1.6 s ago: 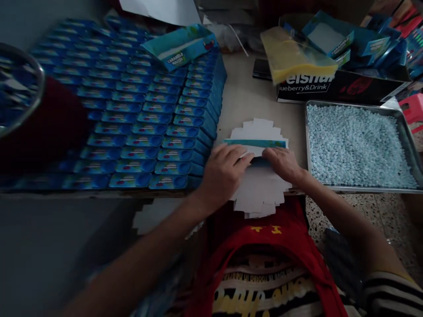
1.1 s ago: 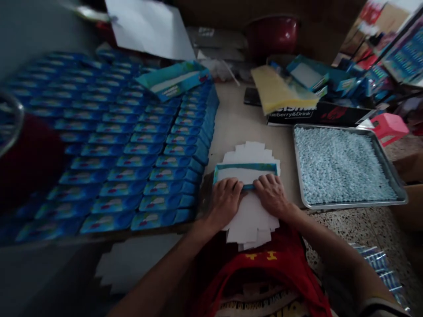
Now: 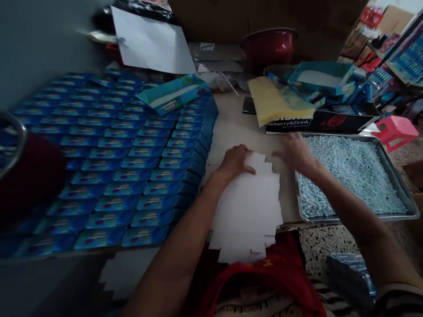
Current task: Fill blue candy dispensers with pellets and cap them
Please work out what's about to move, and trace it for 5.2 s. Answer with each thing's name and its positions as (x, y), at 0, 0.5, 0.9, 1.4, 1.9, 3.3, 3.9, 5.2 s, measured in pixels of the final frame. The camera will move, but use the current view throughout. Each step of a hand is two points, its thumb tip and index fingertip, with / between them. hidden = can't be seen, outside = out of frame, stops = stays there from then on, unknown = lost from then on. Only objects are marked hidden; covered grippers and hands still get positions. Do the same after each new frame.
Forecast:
teal and white cardboard display box: (247, 204) (246, 205) (244, 217) (250, 228) (255, 215) (270, 202) (252, 187) (261, 222)
left hand: (254, 172)/(252, 154) (244, 162)/(236, 152) (212, 181)/(227, 160) (240, 194)/(247, 184) (231, 167)/(233, 172) (198, 233)/(200, 218) (231, 191)/(221, 185) (245, 189)/(243, 183)
right hand: (273, 151)/(280, 141) (277, 176)/(281, 173) (267, 177)/(272, 175) (262, 185)/(258, 190) (259, 180)/(255, 161) (289, 168)/(289, 164) (255, 163)/(258, 154) (261, 182)/(261, 184)

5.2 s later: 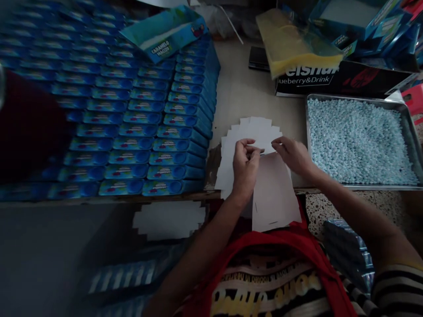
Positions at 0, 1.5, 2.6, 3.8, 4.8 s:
left hand: (257, 151)/(255, 145) (245, 192)/(252, 191) (246, 159)/(241, 148) (261, 161)/(254, 153) (257, 163)/(264, 160)
right hand: (273, 147)/(272, 150) (251, 150)/(250, 151) (280, 163)/(278, 149) (282, 165)/(283, 148) (276, 162)/(270, 153)

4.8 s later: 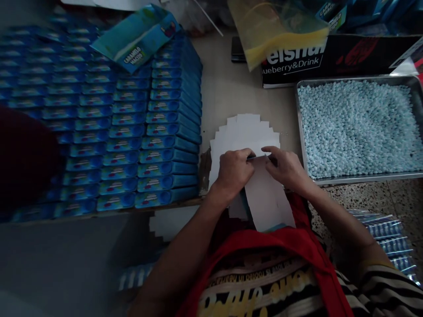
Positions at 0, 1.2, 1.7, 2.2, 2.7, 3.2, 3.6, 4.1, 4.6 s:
teal and white cardboard display box: (268, 191) (268, 194) (258, 196) (258, 164) (263, 163) (262, 164) (262, 164) (242, 164) (244, 148)
left hand: (249, 162)/(257, 159) (244, 164)/(250, 156) (235, 168)/(229, 156) (246, 175)/(245, 176) (257, 167)/(253, 170) (261, 181)/(250, 177) (249, 175)/(251, 178) (241, 150)/(251, 150) (247, 147)/(245, 153)
right hand: (267, 161)/(262, 150) (257, 160)/(259, 156) unknown

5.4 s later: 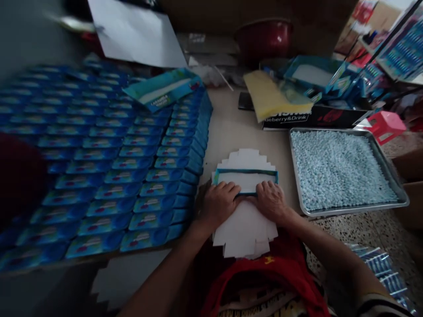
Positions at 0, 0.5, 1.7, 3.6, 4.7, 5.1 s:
teal and white cardboard display box: (246, 181) (289, 91) (287, 69) stops
teal and white cardboard display box: hidden (248, 206) (246, 200) (250, 208) (249, 207) (258, 206)
left hand: (243, 193)/(237, 195) (233, 175)/(220, 163) (241, 144)/(237, 147) (229, 193)/(231, 182) (230, 184)/(233, 171) (258, 176)/(241, 159)
right hand: (247, 196)/(258, 192) (304, 121)/(291, 123) (272, 171)/(271, 157) (273, 183)/(269, 171) (267, 175)/(259, 170) (258, 171)/(255, 170)

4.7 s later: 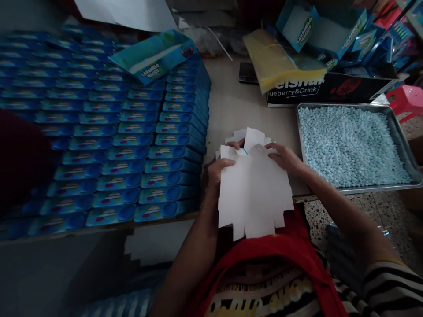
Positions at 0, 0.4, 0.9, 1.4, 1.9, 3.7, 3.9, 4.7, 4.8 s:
teal and white cardboard display box: (254, 187) (263, 186) (258, 186) (256, 185) (255, 189) (267, 161) (255, 177) (265, 202) (265, 201)
left hand: (235, 162)/(237, 149) (264, 155)/(245, 137) (240, 144)/(243, 150) (241, 148)/(242, 143) (245, 155)/(244, 150) (243, 170)/(230, 165) (236, 168)/(234, 158) (251, 187)/(255, 168) (255, 184)/(258, 165)
right hand: (272, 156)/(264, 150) (263, 151)/(260, 150) (262, 151)/(256, 145) (260, 147)/(252, 143) (254, 150)/(251, 151) (267, 142)/(269, 131) (265, 157)/(255, 150) (281, 182)/(271, 160) (282, 182)/(274, 160)

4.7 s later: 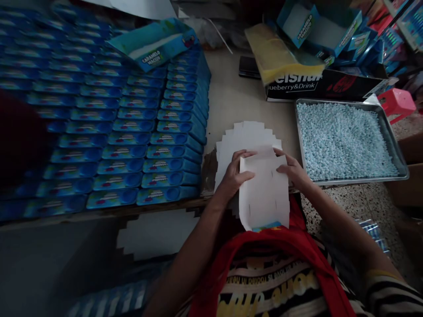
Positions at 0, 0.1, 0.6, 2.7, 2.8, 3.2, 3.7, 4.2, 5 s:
teal and white cardboard display box: (264, 189) (264, 189) (269, 188) (261, 165) (258, 158) (252, 153) (252, 153) (256, 158) (250, 158)
left hand: (252, 174)/(254, 157) (255, 172)/(257, 154) (264, 167)/(260, 155) (245, 174)/(247, 177) (248, 169)/(248, 173) (252, 158)/(250, 163) (257, 169)/(248, 168) (250, 166)/(255, 169) (245, 161)/(244, 164)
right hand: (279, 171)/(270, 151) (281, 171)/(273, 151) (281, 170)/(270, 160) unknown

